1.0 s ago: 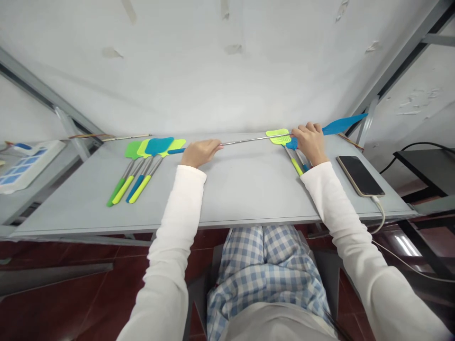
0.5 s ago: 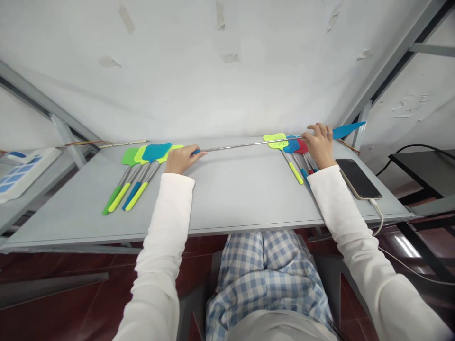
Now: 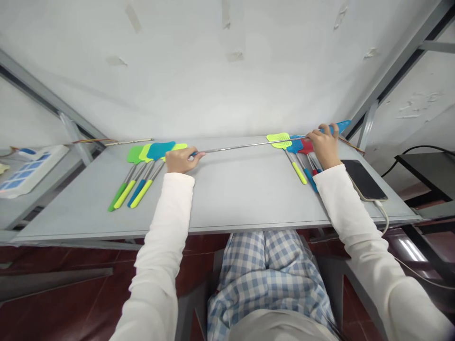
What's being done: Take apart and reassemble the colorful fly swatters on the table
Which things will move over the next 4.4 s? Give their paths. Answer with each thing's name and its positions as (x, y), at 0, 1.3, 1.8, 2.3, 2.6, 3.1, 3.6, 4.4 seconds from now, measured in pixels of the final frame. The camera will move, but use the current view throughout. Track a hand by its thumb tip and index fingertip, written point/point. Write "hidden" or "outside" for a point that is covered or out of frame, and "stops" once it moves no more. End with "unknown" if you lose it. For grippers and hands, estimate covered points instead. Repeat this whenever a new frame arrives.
blue fly swatter: (264, 143) (262, 156) (263, 151) (263, 147) (263, 147) (265, 150) (260, 157) (256, 155)
left hand: (207, 153)/(198, 156) (250, 159)/(247, 159) (246, 157)/(240, 158) (220, 155)/(214, 158) (214, 156)/(209, 158) (228, 148)/(225, 155) (231, 162)/(225, 163) (218, 164)/(211, 165)
right hand: (305, 138)/(303, 141) (260, 157)/(260, 159) (265, 152)/(267, 154) (290, 143)/(291, 148) (296, 141)/(296, 147) (290, 147)/(289, 150) (277, 154)/(280, 156) (289, 150)/(293, 148)

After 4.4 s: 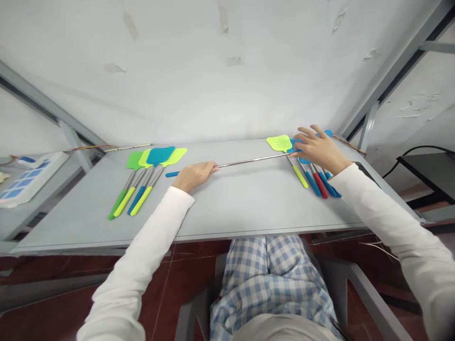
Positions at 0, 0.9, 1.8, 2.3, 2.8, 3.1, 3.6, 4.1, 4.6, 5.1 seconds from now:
blue fly swatter: (256, 159) (267, 153) (264, 167) (260, 164) (266, 168) (280, 164) (289, 166) (284, 161) stops
neon yellow fly swatter: (159, 174) (159, 174) (159, 174) (159, 174) (159, 174) (159, 174) (158, 174) (187, 169) (257, 158) (256, 158)
left hand: (218, 170)/(211, 170) (204, 172)/(202, 170) (238, 178)/(237, 177) (242, 175)/(242, 180) (270, 175)/(272, 179) (252, 178)/(256, 182) (162, 181)/(155, 177) (186, 176)/(186, 174) (247, 163)/(249, 159) (256, 161)/(252, 160)
right hand: (289, 154)/(293, 152) (331, 136)/(333, 134) (283, 158)/(278, 165) (272, 158)/(262, 155) (263, 163)/(267, 166) (275, 162)/(275, 159) (286, 165)/(288, 159) (292, 167)/(289, 163) (270, 164)/(264, 155) (264, 158)/(264, 159)

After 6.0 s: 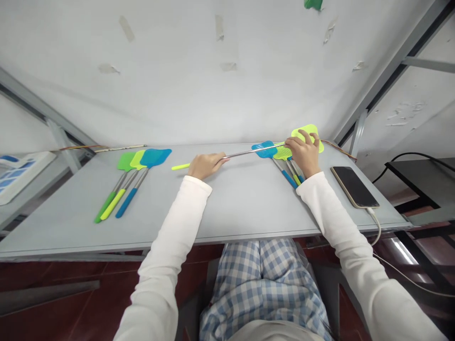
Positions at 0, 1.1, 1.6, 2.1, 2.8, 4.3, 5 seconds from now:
neon yellow fly swatter: (252, 152) (248, 151) (246, 150) (250, 160) (250, 162) (253, 151) (251, 150)
left hand: (226, 160)/(222, 163) (212, 157)/(208, 155) (203, 155)/(201, 153) (241, 162)/(239, 161) (247, 165)/(245, 163) (210, 158)/(202, 163) (190, 154)/(185, 164)
right hand: (289, 144)/(284, 146) (294, 150)/(309, 132) (305, 137)/(312, 132) (274, 145)/(281, 137) (257, 163)/(253, 163) (282, 147)/(284, 149) (301, 139)/(302, 144)

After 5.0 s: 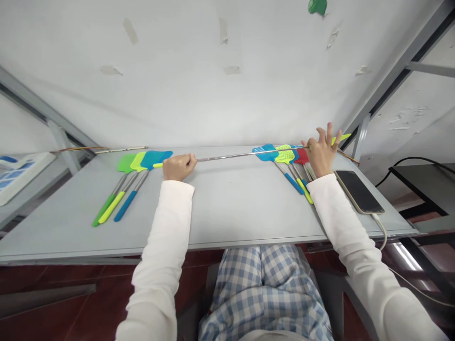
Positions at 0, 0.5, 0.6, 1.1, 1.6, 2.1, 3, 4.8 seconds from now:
neon yellow fly swatter: (255, 153) (254, 161) (257, 165) (244, 157) (246, 162) (229, 149) (270, 168) (272, 171)
blue fly swatter: (143, 178) (143, 178) (143, 178) (143, 178) (143, 178) (143, 178) (143, 178) (160, 178)
left hand: (192, 157)/(186, 167) (221, 156)/(216, 168) (232, 157)/(228, 170) (215, 154)/(214, 167) (227, 158)/(225, 172) (236, 152)/(237, 158) (272, 173)/(270, 167) (166, 178)/(162, 175)
right hand: (304, 142)/(305, 147) (268, 159)/(268, 160) (262, 160)/(263, 163) (277, 148)/(280, 142) (269, 156)/(270, 154) (283, 155)/(285, 154) (288, 171)/(285, 168) (271, 179)/(267, 177)

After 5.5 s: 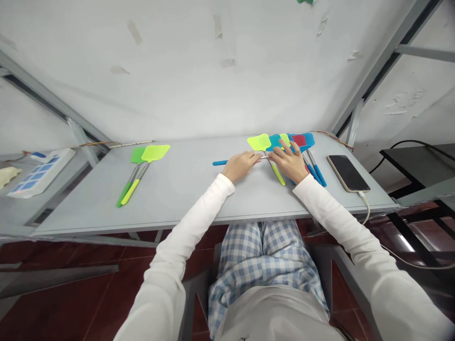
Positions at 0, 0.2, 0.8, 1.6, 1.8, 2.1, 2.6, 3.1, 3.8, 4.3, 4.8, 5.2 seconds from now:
blue fly swatter: (264, 157) (262, 153) (245, 160) (244, 164) (246, 163) (249, 163) (249, 162) (241, 156) (247, 162) (255, 153) (268, 153) (268, 154)
left hand: (261, 161)/(261, 159) (245, 161)/(248, 157) (215, 167)/(219, 166) (239, 169)/(239, 165) (247, 169)/(248, 165) (251, 167)/(255, 163) (249, 166)/(252, 161) (237, 161)/(242, 159) (246, 165)/(254, 162) (254, 160)/(255, 158) (238, 165)/(238, 164) (230, 167)/(229, 171)
right hand: (269, 160)/(267, 159) (279, 154)/(278, 153) (276, 156)/(273, 144) (267, 159)/(263, 157) (270, 158)/(266, 157) (274, 158)/(271, 161) (271, 157)/(262, 152) (284, 139)/(295, 114) (284, 152)/(283, 147) (264, 160)/(258, 147) (276, 151)/(276, 153) (283, 151)/(279, 155)

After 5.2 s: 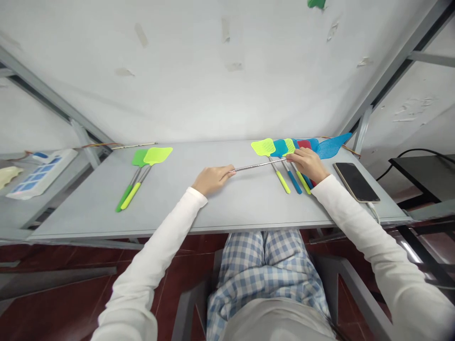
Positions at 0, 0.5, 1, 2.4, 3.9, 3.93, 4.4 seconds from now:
blue fly swatter: (274, 161) (267, 162) (268, 161) (264, 161) (273, 157) (276, 156) (262, 155)
left hand: (234, 172)/(232, 176) (223, 175)/(223, 174) (232, 171)/(232, 170) (242, 169)/(238, 170) (222, 169)/(220, 171) (221, 169)/(218, 171) (198, 172)/(195, 175)
right hand: (289, 158)/(285, 161) (295, 156)/(297, 156) (282, 156)/(285, 160) (286, 154)/(286, 155) (291, 154)/(293, 156) (292, 152)/(294, 155) (325, 139)/(323, 131)

